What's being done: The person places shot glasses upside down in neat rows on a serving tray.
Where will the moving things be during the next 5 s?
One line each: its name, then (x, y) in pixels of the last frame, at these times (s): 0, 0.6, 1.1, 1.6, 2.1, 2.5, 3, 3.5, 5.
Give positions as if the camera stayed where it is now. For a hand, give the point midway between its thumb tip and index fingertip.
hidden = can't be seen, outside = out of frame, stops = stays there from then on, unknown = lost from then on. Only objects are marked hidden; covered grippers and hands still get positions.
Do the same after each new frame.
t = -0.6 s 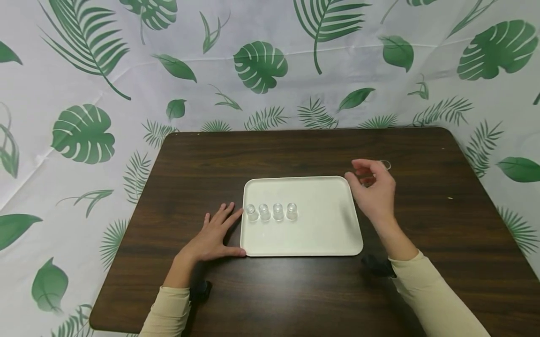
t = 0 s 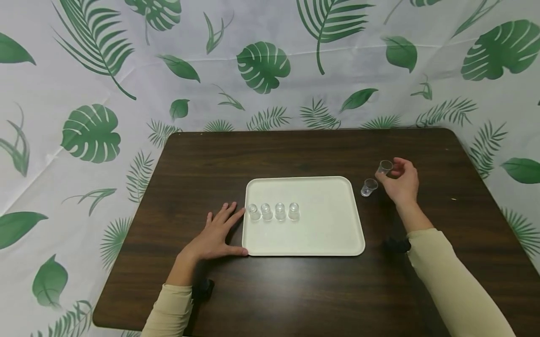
clear shot glass: (384, 168) (384, 168) (384, 169) (385, 169) (392, 168) (389, 157) (345, 172) (316, 199) (309, 211)
right hand: (389, 166) (386, 170) (384, 172) (384, 174) (390, 172) (390, 162) (351, 173) (317, 195) (308, 208)

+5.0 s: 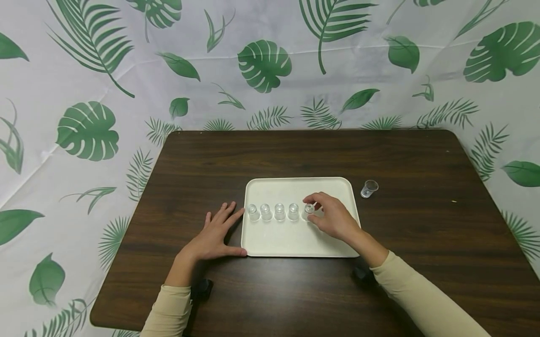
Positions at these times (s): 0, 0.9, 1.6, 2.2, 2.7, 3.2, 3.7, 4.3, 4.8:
clear shot glass: (370, 188) (370, 188) (370, 188) (368, 189) (368, 189) (369, 188) (376, 186) (392, 181) (368, 184)
right hand: (308, 209) (333, 179) (391, 174) (373, 191) (370, 193) (370, 192) (377, 189) (393, 185) (374, 185)

